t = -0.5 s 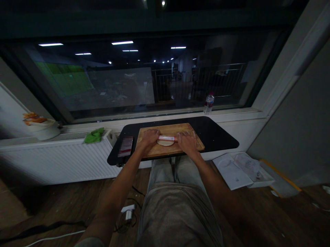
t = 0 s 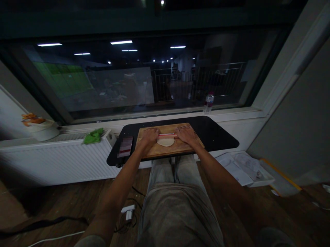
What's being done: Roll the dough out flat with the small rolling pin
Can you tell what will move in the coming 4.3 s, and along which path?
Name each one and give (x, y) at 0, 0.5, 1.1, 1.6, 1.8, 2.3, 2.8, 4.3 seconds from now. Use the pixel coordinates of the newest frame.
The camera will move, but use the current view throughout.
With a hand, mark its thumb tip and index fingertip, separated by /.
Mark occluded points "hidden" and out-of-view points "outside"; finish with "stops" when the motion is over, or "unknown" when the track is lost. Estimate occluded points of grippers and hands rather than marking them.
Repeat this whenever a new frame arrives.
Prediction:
left hand: (158, 133)/(158, 133) (156, 129)/(156, 130) (156, 130)/(158, 130) (156, 134)/(158, 131) (155, 135)/(157, 132) (154, 136)/(156, 135) (153, 138)/(155, 137) (151, 140)/(152, 137)
right hand: (176, 129)/(177, 131) (177, 129)/(177, 131) (177, 130)/(177, 131) (176, 131)/(177, 132) (176, 131)/(177, 132) (175, 134)/(177, 136) (176, 139)/(176, 136) (174, 138)/(174, 134)

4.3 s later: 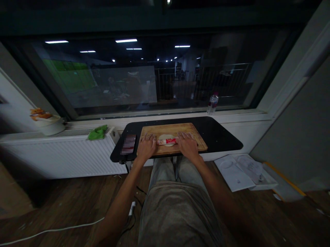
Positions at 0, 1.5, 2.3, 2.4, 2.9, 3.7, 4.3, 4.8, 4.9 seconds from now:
left hand: (154, 139)/(155, 136) (154, 131)/(153, 133) (156, 138)/(155, 137) (156, 137)/(154, 137) (155, 137)/(154, 138) (154, 138)/(155, 140) (154, 139)/(156, 139) (157, 133)/(156, 133) (157, 131)/(156, 131)
right hand: (177, 138)/(177, 133) (176, 130)/(174, 128) (177, 131)/(179, 134) (177, 132)/(179, 135) (178, 134)/(179, 137) (178, 139)/(178, 137) (178, 139)/(178, 135) (177, 134)/(176, 133) (175, 134)/(175, 132)

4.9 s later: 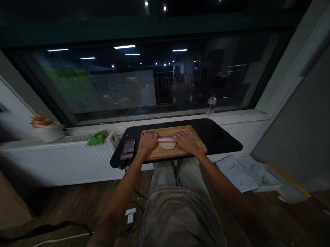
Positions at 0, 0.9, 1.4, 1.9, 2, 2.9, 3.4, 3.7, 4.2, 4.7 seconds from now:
small wooden rolling pin with red and white label: (167, 139) (170, 128) (170, 129) (170, 129) (170, 128) (170, 130) (169, 131) (168, 132) (168, 140) (168, 139)
left hand: (156, 134)/(155, 135) (171, 147)/(169, 139) (171, 148)/(171, 138) (173, 149)/(170, 137) (172, 149)/(170, 137) (171, 150)/(172, 139) (172, 151)/(173, 140) (166, 139)/(167, 136) unknown

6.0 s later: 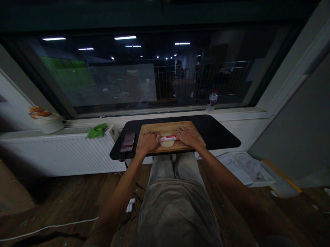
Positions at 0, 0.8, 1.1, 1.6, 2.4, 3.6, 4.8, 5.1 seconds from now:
left hand: (158, 135)/(158, 136) (159, 136)/(158, 138) (158, 140)/(159, 138) (158, 143)/(159, 139) (158, 143)/(159, 139) (159, 131)/(158, 133) (158, 132)/(157, 129) (159, 134)/(158, 132)
right hand: (177, 134)/(173, 132) (178, 135)/(178, 135) (178, 138)/(179, 136) (179, 141)/(178, 137) (179, 142)/(178, 137) (178, 130)/(178, 132) (176, 122)/(177, 124) (175, 123)/(174, 124)

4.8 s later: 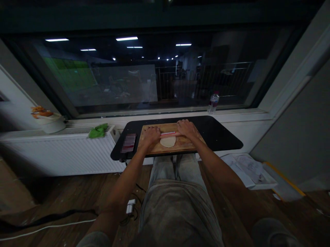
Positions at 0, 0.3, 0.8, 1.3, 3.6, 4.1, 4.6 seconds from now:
left hand: (159, 133)/(158, 130) (160, 135)/(159, 133) (162, 135)/(161, 132) (167, 142)/(163, 135) unknown
right hand: (177, 123)/(178, 125) (176, 124)/(175, 125) (176, 127)/(173, 125) (177, 127)/(173, 127) (175, 125)/(175, 126) (178, 129)/(176, 129) (180, 133)/(180, 132)

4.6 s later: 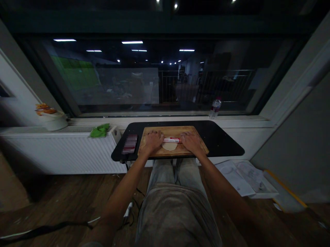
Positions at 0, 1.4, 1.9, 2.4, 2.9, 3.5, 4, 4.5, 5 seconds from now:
right hand: (182, 136)/(181, 136) (182, 137)/(183, 140) (181, 131)/(181, 133) (179, 130)/(178, 130) (180, 129)/(179, 130) (183, 134)/(183, 136) (183, 138)/(184, 140) (183, 142)/(185, 139) (182, 138)/(182, 136)

